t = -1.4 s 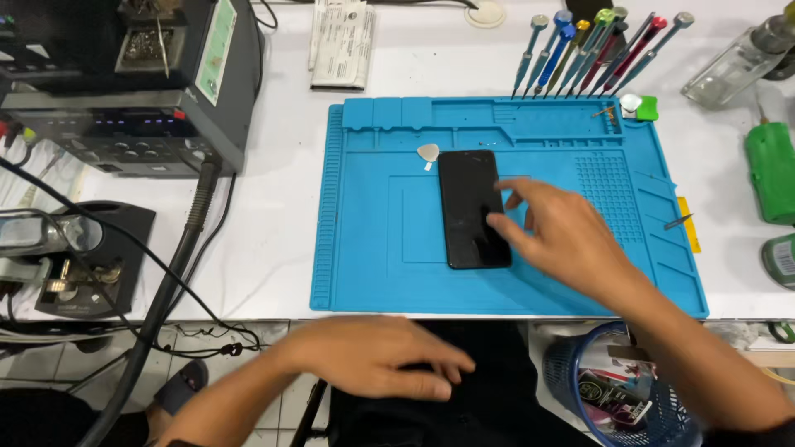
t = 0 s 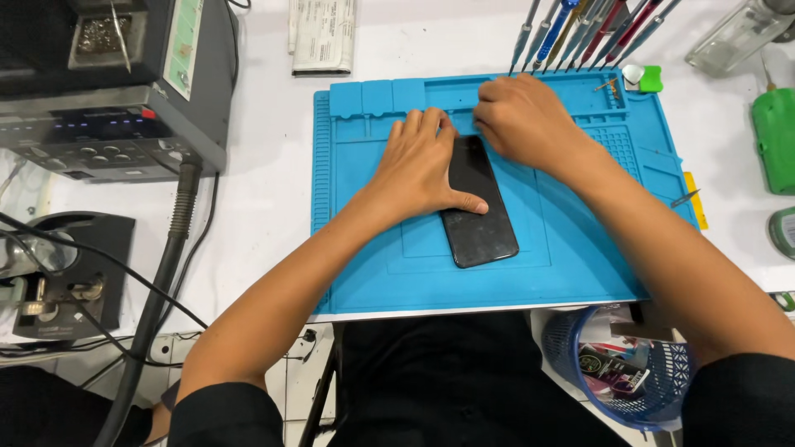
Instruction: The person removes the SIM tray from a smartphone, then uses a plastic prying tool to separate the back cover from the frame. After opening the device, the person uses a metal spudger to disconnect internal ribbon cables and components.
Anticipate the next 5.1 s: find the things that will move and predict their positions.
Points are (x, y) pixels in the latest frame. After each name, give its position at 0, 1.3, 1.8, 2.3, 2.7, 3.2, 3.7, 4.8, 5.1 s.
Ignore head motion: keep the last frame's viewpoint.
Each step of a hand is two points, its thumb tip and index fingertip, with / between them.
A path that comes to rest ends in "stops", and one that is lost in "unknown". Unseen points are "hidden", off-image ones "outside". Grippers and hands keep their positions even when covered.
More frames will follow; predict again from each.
black smartphone: (476, 202) (461, 189) (487, 170) (463, 191) (425, 98) (439, 139) (451, 155) stops
thin SIM ejector pin: hidden (513, 115) (525, 111) (520, 122) (516, 131) (511, 143) (477, 197) (464, 207) (465, 207)
left hand: (489, 213)/(447, 144) (452, 171)/(448, 143) (460, 156)/(453, 137) (449, 179)/(441, 178) (441, 145)/(432, 101) (435, 120)/(440, 134) (454, 133)/(443, 155) stops
right hand: (481, 115)/(496, 128) (513, 114)/(512, 110) (511, 117)/(525, 107) (540, 81)/(552, 87) (557, 70)/(575, 75) (496, 146)/(516, 133) (477, 196)/(491, 192) (479, 196)/(484, 211) (483, 197)/(481, 211)

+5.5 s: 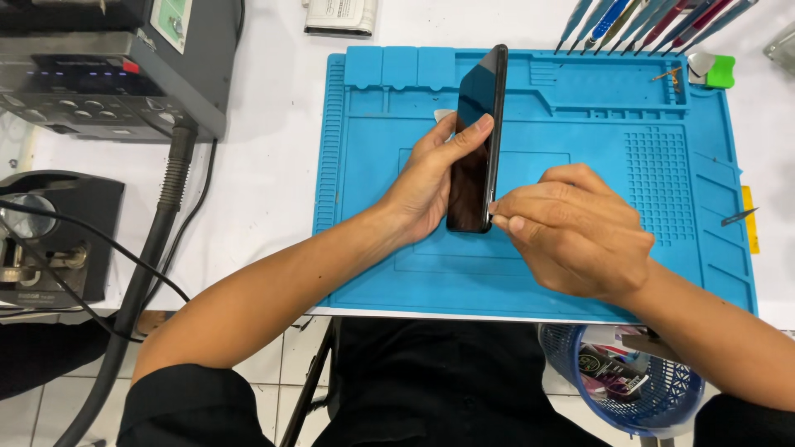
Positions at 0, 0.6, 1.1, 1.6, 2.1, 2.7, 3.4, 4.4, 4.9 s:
black smartphone: (477, 142) (478, 140) (480, 139) (479, 136) (474, 138) (457, 114) (463, 126) (452, 119) (454, 120)
thin SIM ejector pin: (493, 216) (496, 215) (500, 217) hidden hidden hidden (528, 131) stops
left hand: (488, 119)/(472, 138) (487, 119)/(478, 134) (490, 119)/(472, 137) (481, 124)/(474, 98) (479, 126)/(464, 96) (463, 116)/(435, 71) (475, 132)/(431, 73) (464, 116)/(421, 72) (466, 115)/(424, 73)
right hand: (504, 212)/(516, 230) (504, 218)/(516, 229) (506, 220)/(518, 233) (595, 73)/(596, 64) (544, 90)/(545, 78) (503, 164)/(497, 184) (504, 184)/(508, 194) (496, 174)/(493, 146) (504, 174)/(500, 153)

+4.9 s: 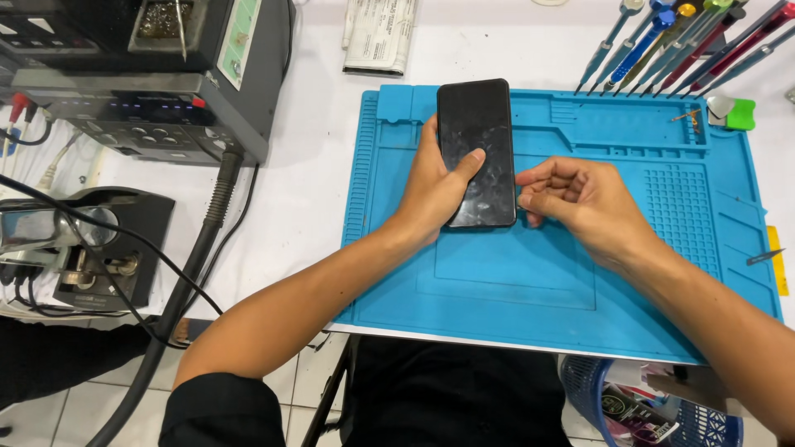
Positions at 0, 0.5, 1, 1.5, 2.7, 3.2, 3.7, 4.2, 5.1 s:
black smartphone: (477, 153) (473, 153) (465, 143) (468, 147) (473, 140) (472, 141) (476, 151) (497, 170) (524, 201)
SIM tray with yellow card: hidden hidden (527, 186) (530, 150) stops
left hand: (489, 149)/(451, 111) (483, 149)/(446, 112) (468, 139)/(444, 105) (472, 142)/(448, 106) (479, 136)/(463, 104) (481, 142)/(456, 103) (488, 152)/(458, 106) (506, 177)/(481, 121) (533, 202)/(514, 151)
right hand: (523, 204)/(520, 184) (533, 199)/(522, 188) (546, 180)/(525, 176) (542, 149)/(542, 144) (510, 207)/(498, 204) (510, 206)/(494, 207) (518, 209)/(503, 227) (531, 206)/(522, 187) (581, 165)/(565, 123)

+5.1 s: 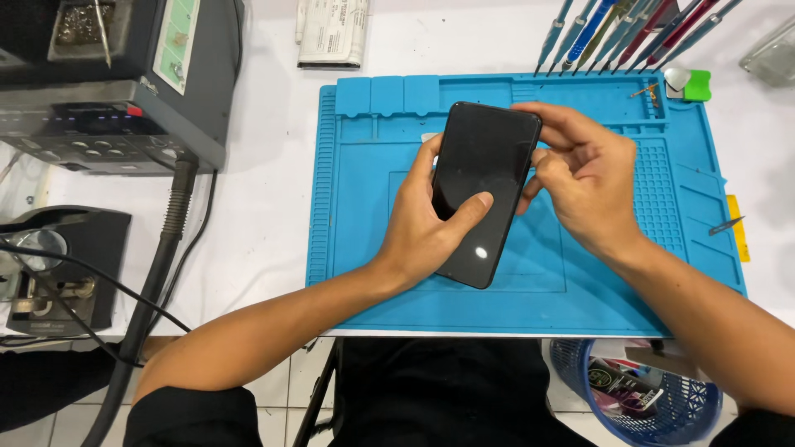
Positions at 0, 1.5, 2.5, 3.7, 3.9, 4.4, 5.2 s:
black smartphone: (482, 192) (469, 199) (471, 198) (458, 215) (460, 219) (481, 218) (482, 220)
thin grey prying pick: (677, 78) (677, 78) (677, 78) (662, 139) (556, 203) (589, 199) (581, 200)
left hand: (489, 193)/(468, 142) (462, 218)/(475, 150) (477, 192)/(481, 152) (470, 176)/(468, 181) (474, 185)/(476, 181) (489, 219)/(486, 176) (490, 219)/(480, 181)
right hand: (536, 151)/(516, 109) (536, 176)/(526, 186) outside/(783, 75) (658, 139)/(662, 131) (561, 202)/(560, 203) (588, 195)/(578, 205) (585, 197)/(572, 204)

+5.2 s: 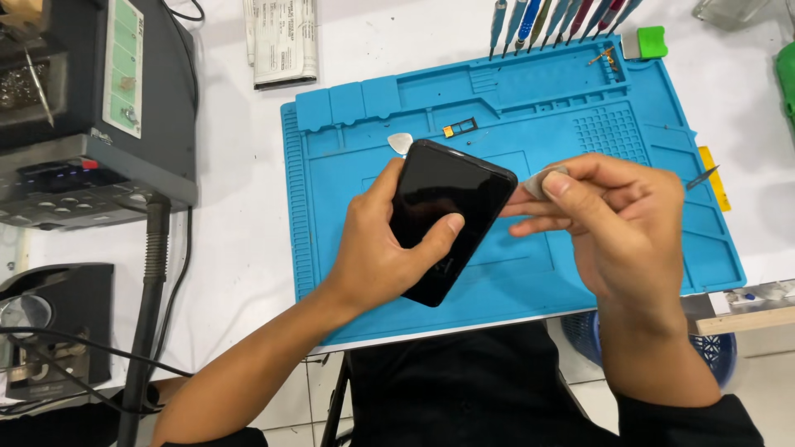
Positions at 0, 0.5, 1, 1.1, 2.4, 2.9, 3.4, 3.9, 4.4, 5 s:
black smartphone: (450, 219) (442, 215) (443, 222) (444, 223) (452, 221) (454, 224) (453, 223) (458, 229) (475, 240) (475, 239)
thin grey prying pick: (543, 183) (548, 175) (567, 177) (559, 177) (548, 201) (547, 204) (551, 213) (554, 224) (559, 252) (556, 238)
left hand: (457, 216)/(442, 180) (452, 209)/(435, 183) (456, 219)/(437, 197) (457, 221)/(436, 199) (471, 230)/(438, 201) (471, 232)/(442, 195) (470, 235)/(440, 199) (472, 243)/(439, 209) (479, 263)/(445, 235) (477, 263)/(447, 237)
right hand: (547, 179)/(536, 187) (538, 186)/(535, 186) (568, 179)/(542, 215) (562, 180)/(532, 187) (545, 198)/(537, 201) (541, 201)/(535, 206) (559, 209)/(539, 205) (566, 220)/(542, 215) (569, 249)/(551, 228) (563, 242)/(546, 220)

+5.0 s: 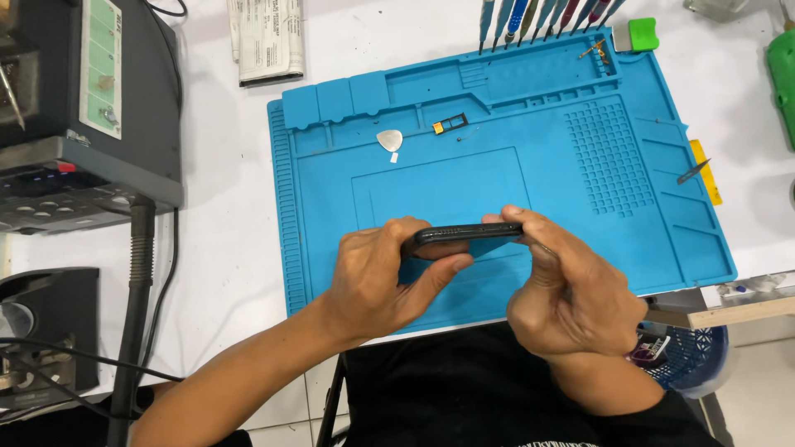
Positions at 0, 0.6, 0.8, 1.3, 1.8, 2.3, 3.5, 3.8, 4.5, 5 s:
thin grey prying pick: (546, 237) (544, 223) (536, 238) (535, 235) (535, 232) (534, 229) (523, 244) (531, 237) (521, 257) (510, 260)
left hand: (466, 263)/(436, 236) (466, 257)/(434, 227) (463, 254)/(429, 222) (470, 257)/(438, 227) (469, 255)/(435, 226) (461, 251)/(425, 217) (462, 257)/(419, 235) (463, 265)/(421, 240) (464, 275)/(437, 242) (464, 273)/(439, 246)
right hand: (553, 240)/(535, 218) (548, 212)/(528, 208) (551, 230)/(531, 212) (539, 243)/(536, 221) (531, 232)/(527, 213) (535, 217)/(525, 212) (527, 239)/(527, 216) (529, 223)/(521, 216) (520, 250)/(512, 242) (504, 257)/(501, 245)

